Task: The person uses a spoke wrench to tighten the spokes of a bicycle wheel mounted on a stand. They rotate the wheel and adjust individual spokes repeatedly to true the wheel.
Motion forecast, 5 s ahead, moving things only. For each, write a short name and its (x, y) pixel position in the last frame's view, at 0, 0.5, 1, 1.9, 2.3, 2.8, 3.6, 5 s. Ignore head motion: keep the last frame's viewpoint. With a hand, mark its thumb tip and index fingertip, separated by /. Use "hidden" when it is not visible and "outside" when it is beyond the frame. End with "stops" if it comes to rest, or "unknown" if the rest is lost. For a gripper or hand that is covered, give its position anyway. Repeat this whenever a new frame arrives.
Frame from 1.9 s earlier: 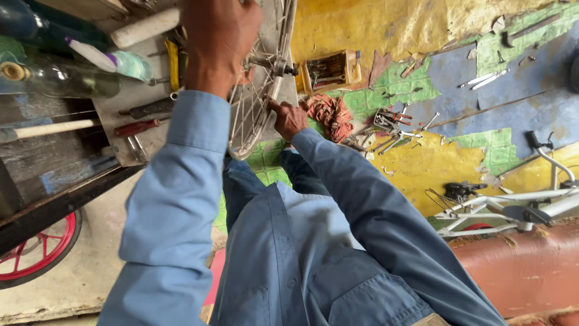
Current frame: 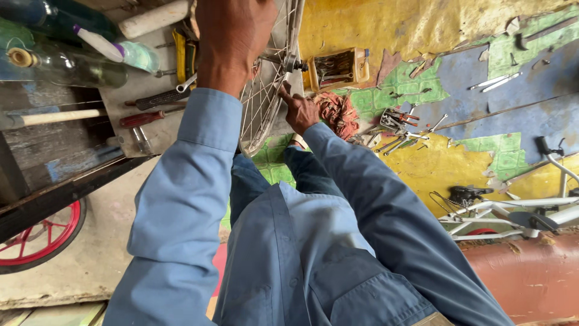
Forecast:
silver spoked bicycle wheel: hidden (274, 59) (275, 61) (280, 74) (272, 94) (279, 62) (287, 57) (296, 50)
small brown sandpaper piece: (285, 88) (277, 106) (278, 110) hidden hidden (292, 88) (281, 99) hidden
right hand: (291, 100)/(273, 81) (282, 116)/(270, 96) (283, 123)/(267, 105) (272, 117)/(260, 106) (275, 118)/(273, 108) (296, 98)/(284, 80) (281, 107)/(273, 98) (275, 100)/(273, 92)

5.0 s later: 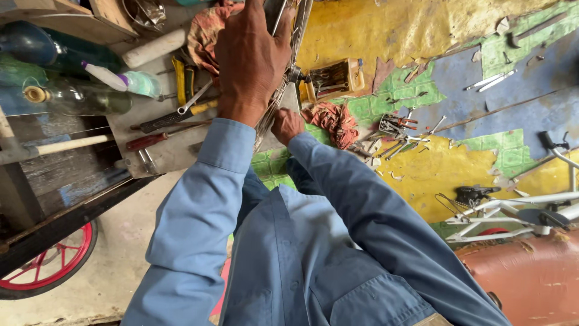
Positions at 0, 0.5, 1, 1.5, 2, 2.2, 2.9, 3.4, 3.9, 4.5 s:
silver spoked bicycle wheel: (286, 69) (281, 65) (282, 66) (283, 69) (286, 73) (283, 75) (279, 71) (278, 71) (281, 64) (258, 73)
small brown sandpaper piece: hidden hidden (278, 115) (279, 117) (280, 112) (278, 113) (272, 119) (274, 124) (265, 131) (271, 128)
left hand: (289, 10)/outside (291, 8)/outside (290, 13)/outside (292, 13)/outside (292, 15)/(268, 9) (287, 21)/(262, 14) (278, 16)/(255, 3) (273, 17)/outside (287, 22)/(261, 5) (258, 52)/(236, 41)
right hand: (272, 114)/(270, 107) (275, 120)/(271, 113) (277, 124)/(270, 110) (282, 128)/(269, 110) (284, 124)/(273, 111) (274, 109)/(270, 106) (277, 124)/(265, 115) (282, 136)/(270, 120) (272, 142)/(260, 129) (275, 135)/(273, 133)

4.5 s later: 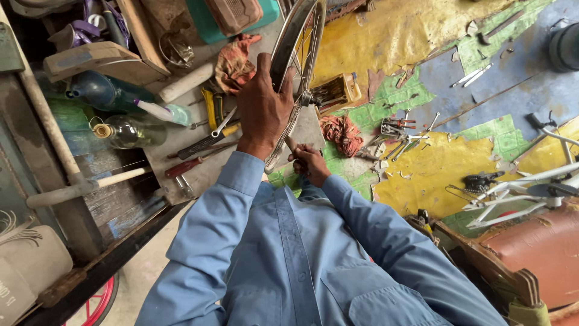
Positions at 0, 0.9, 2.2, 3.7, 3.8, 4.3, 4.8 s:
silver spoked bicycle wheel: (293, 87) (292, 83) (288, 85) (296, 83) (299, 82) (271, 73) (271, 76)
small brown sandpaper piece: (290, 142) (306, 97) (277, 114) (286, 116) (269, 137) (326, 135) (276, 138)
left hand: (292, 69)/(272, 63) (289, 56)/(262, 35) (280, 57)/(254, 30) (293, 50)/(262, 20) (297, 50)/(266, 19) (244, 23)/(214, 12) (249, 31)/(233, 33)
right hand: (296, 147)/(292, 146) (309, 115)/(311, 107) (283, 130)/(273, 110) (295, 139)/(279, 121) (288, 142)/(273, 126) (326, 143)/(322, 130) (290, 145)/(269, 128)

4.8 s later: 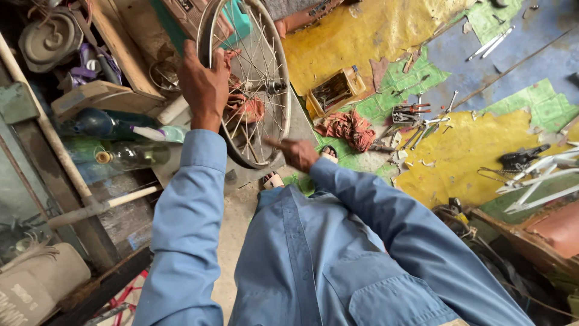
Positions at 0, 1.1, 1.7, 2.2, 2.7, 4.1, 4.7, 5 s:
silver spoked bicycle wheel: (249, 85) (254, 88) (257, 88) (241, 96) (243, 100) (267, 103) (269, 95) (270, 90)
small brown sandpaper piece: (271, 142) (289, 132) (287, 122) (283, 127) (280, 132) (285, 149) (283, 122) (286, 132)
left hand: (219, 48)/(205, 52) (226, 52)/(201, 44) (228, 58)/(209, 46) (193, 76)/(188, 79) (197, 88)/(190, 92) (249, 95)/(235, 91) (253, 80)/(227, 52) (255, 60)/(232, 36)
right hand: (286, 147)/(262, 134) (299, 139)/(283, 128) (301, 118)/(276, 118) (288, 124)/(272, 123) (286, 143)/(274, 130) (291, 157)/(278, 153) (283, 124)/(272, 114) (290, 138)/(275, 125)

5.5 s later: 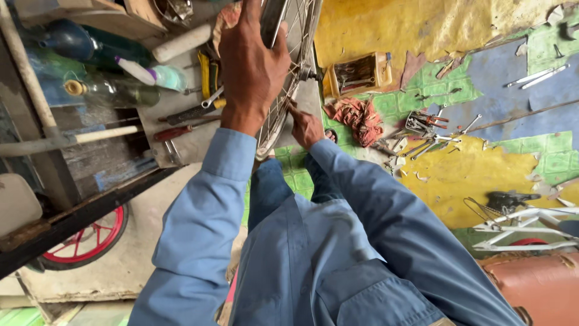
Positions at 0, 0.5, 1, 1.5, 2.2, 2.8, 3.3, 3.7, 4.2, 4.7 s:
silver spoked bicycle wheel: (289, 69) (290, 67) (289, 70) (292, 70) (294, 71) (275, 69) (283, 70) (269, 70) (272, 71) (274, 69)
small brown sandpaper piece: (290, 105) (283, 119) (283, 116) (284, 114) (285, 113) (286, 120) (288, 113) (289, 111) (288, 113) (288, 127)
left hand: (284, 23)/outside (287, 16)/outside (285, 21)/outside (290, 29)/outside (292, 29)/outside (264, 24)/(245, 3) (274, 25)/(256, 5) (254, 26)/(237, 7) (258, 34)/(237, 8) (261, 24)/(245, 14)
right hand: (293, 110)/(281, 93) (287, 130)/(273, 110) (289, 126)/(275, 111) (287, 122)/(276, 109) (288, 127)/(276, 113) (288, 129)/(278, 109) (284, 121)/(281, 100) (275, 127)/(286, 109) (284, 125)/(282, 100) (289, 137)/(277, 117)

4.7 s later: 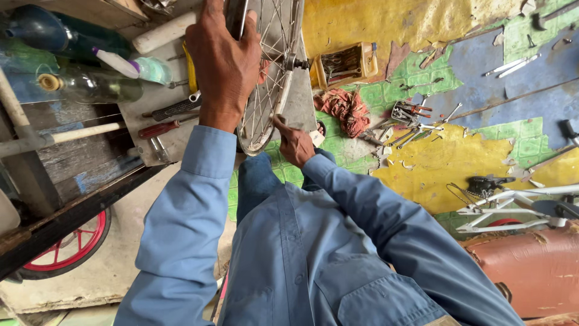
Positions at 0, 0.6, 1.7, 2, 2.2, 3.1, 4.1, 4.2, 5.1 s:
silver spoked bicycle wheel: (269, 60) (282, 60) (277, 65) (274, 63) (268, 62) (263, 63) (262, 62) (263, 60) (264, 58)
small brown sandpaper piece: (279, 120) (274, 123) (266, 128) (265, 136) (264, 140) (268, 135) (284, 135) (285, 135) (268, 135)
left hand: (255, 12)/(237, 1) (273, 17)/outside (267, 17)/outside (261, 11)/outside (256, 15)/(237, 3) (239, 20)/(226, 18) (236, 16)/(215, 11) (236, 14)/(217, 9) (236, 8)/(225, 12)
right hand: (281, 130)/(268, 110) (281, 134)/(266, 122) (270, 136)/(261, 130) (277, 153)/(259, 137) (274, 146)/(262, 133) (273, 140)/(268, 134) (284, 134)/(282, 135) (288, 133)/(285, 133) (276, 139)/(265, 135)

